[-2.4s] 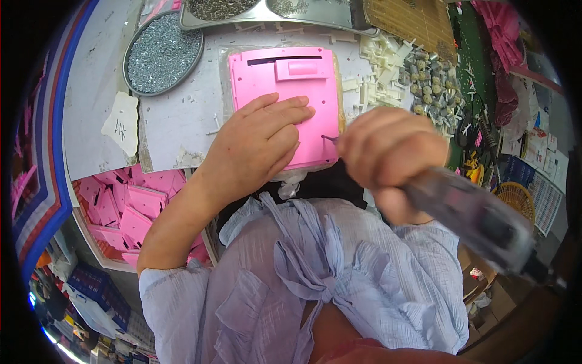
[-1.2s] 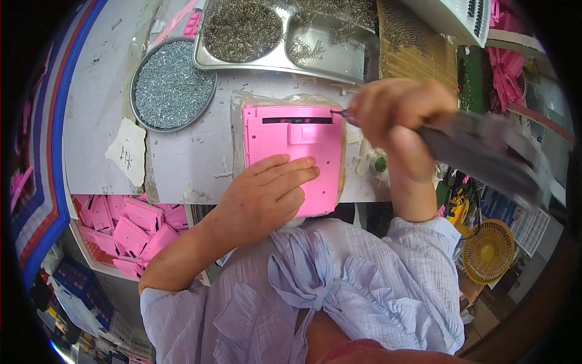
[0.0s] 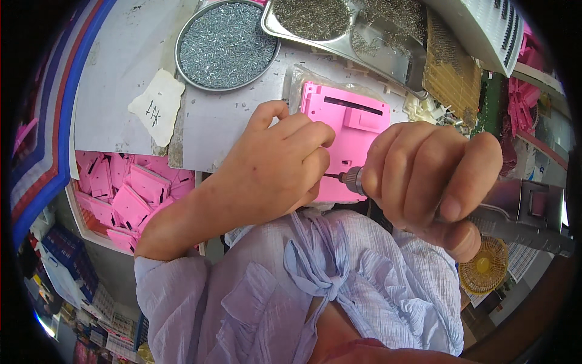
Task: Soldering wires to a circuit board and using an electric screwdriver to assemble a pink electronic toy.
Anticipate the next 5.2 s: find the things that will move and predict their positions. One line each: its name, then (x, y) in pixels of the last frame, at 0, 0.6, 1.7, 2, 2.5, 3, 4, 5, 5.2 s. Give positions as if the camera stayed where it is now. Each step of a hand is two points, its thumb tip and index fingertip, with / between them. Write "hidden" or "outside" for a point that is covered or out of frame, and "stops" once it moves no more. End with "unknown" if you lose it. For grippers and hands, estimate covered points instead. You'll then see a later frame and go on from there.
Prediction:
electric screwdriver: (496, 211) (491, 316) (469, 99) (462, 90) (488, 198) (402, 351) outside (333, 341) (389, 344)
closed pink toy: (344, 141) (344, 141) (337, 148) (338, 148) (336, 151) (336, 150) (336, 150) (335, 146) (342, 148)
left hand: (312, 178)/(311, 167) (321, 177)/(322, 166) (305, 174)/(301, 175) (304, 175)/(305, 172) (307, 167)/(308, 160) (302, 168)/(306, 157) (299, 189)/(294, 185) (294, 210)/(317, 173) (300, 195)/(323, 167)
right hand: (460, 263)/(458, 205) (458, 279)/(460, 226) (349, 67)/(368, 63) (323, 74)/(356, 75) (354, 152)/(368, 124) (410, 279)/(408, 217) (362, 315)/(369, 264) (290, 268)/(309, 255) (352, 277)/(356, 255)

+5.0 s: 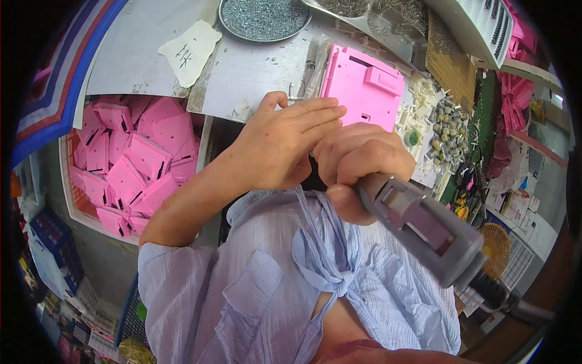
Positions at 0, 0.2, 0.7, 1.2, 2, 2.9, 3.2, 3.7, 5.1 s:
electric screwdriver: (418, 223) (485, 192) (511, 156) (514, 181) (542, 152) hidden hidden hidden hidden
closed pink toy: (359, 100) (366, 101) (362, 103) (365, 105) (119, 179) hidden hidden hidden hidden
open pink toy with circuit board: hidden hidden hidden hidden hidden hidden (295, 23) (366, 113) (353, 109)
left hand: (313, 164)/(341, 124) (323, 146)/(347, 117) (351, 133)/(373, 116) (359, 119)/(377, 99) (120, 161)/(108, 166) unknown
right hand: (328, 187)/(349, 173) (402, 185)/(403, 160) (465, 116)/(461, 106) (472, 159)/(464, 144) (514, 135)/(508, 119) (466, 160)/(539, 127) (307, 125)/(341, 34) (395, 113)/(388, 121) (413, 139)/(402, 143)

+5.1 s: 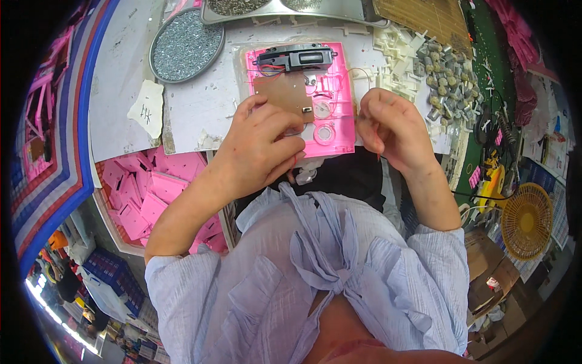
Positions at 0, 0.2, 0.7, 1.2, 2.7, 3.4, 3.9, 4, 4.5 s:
left hand: (292, 155)/(297, 146) (308, 153)/(311, 144) (316, 151)/(314, 144) (321, 154)/(326, 137) (316, 164)/(315, 157) (272, 187)/(264, 188) (273, 167)/(268, 158) stops
right hand: (371, 109)/(361, 119) (356, 117)/(347, 114) (348, 161)/(346, 146) (348, 155)/(347, 142) (349, 154)/(335, 140) (283, 167)/(277, 151) (338, 118)/(339, 103) (410, 28)/(409, 22) unknown

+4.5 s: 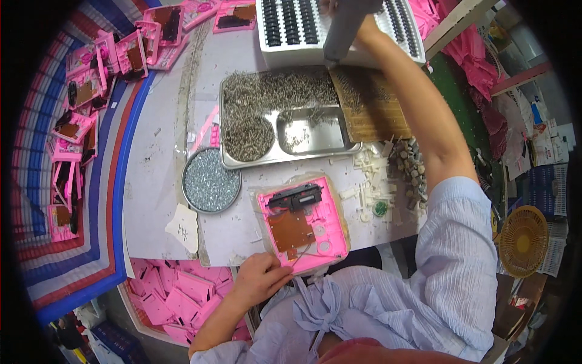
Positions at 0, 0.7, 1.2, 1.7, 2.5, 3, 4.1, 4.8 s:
white plastic lever with metal weight: hidden hidden hidden hidden (397, 171) (401, 176) hidden (330, 151)
clump of small metal springs: hidden hidden hidden hidden hidden (296, 115) (295, 139) (291, 128)
left hand: (290, 277)/(287, 272) (289, 275)/(286, 268) (287, 275)/(287, 265) (285, 275)/(285, 267) (297, 128)/(289, 123) (308, 121)/(302, 118) (300, 130)/(302, 139) (299, 131)/(297, 133)
right hand: outside (331, 247)/(326, 240) (331, 247)/(325, 238) (341, 257)/(341, 251) (399, 182)/(396, 167) (389, 178)/(389, 169) (326, 124)/(324, 115) (308, 119)/(314, 141)

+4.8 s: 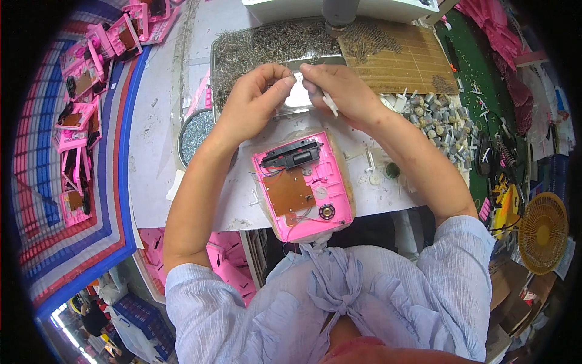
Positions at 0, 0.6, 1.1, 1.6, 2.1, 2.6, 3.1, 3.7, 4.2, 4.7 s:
white plastic lever with metal weight: (330, 104) (324, 103) (318, 103) (321, 113) (321, 113) (321, 113) (328, 122) (335, 132) hidden hidden
clump of small metal springs: (284, 80) (272, 102) (271, 105) (273, 101) (274, 102) (264, 91) (269, 112) (275, 101) (273, 95) (282, 113)
left hand: (291, 82)/(292, 85) (282, 84)/(285, 96) (277, 84)/(282, 98) (280, 86)/(285, 92) (280, 80)/(286, 87) (283, 84)/(280, 81) (269, 92)/(282, 109) (277, 101)/(276, 91) (274, 94)/(267, 90) (276, 101)/(284, 101)
right hand: (301, 69)/(311, 94) (304, 89)/(302, 78) (286, 72)/(302, 87) (283, 86)/(297, 100) (296, 96)/(298, 90) (278, 72)/(293, 99) (299, 80)/(300, 70) (286, 97)/(307, 116) (279, 91)/(292, 109) (290, 112)/(298, 101)

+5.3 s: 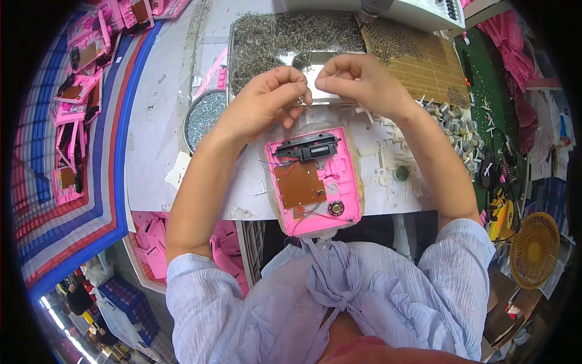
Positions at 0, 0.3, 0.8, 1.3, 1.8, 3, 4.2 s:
white plastic lever with metal weight: (365, 112) (348, 110) (350, 114) (351, 117) (330, 125) hidden hidden
clump of small metal springs: (301, 99) (298, 83) (295, 97) (297, 82) (294, 82) (310, 75) (314, 91)
left hand: (308, 85)/(307, 92) (309, 86)/(307, 90) (304, 81)/(305, 95) (291, 70)/(299, 72) (287, 69)/(295, 73) (299, 66)/(300, 94) (307, 75)/(318, 94)
right hand: (316, 82)/(328, 92) (311, 70)/(317, 83) (317, 85)/(319, 73) (309, 80)/(320, 92) (293, 88)/(305, 100) (328, 79)/(326, 76) (340, 91)/(333, 75)

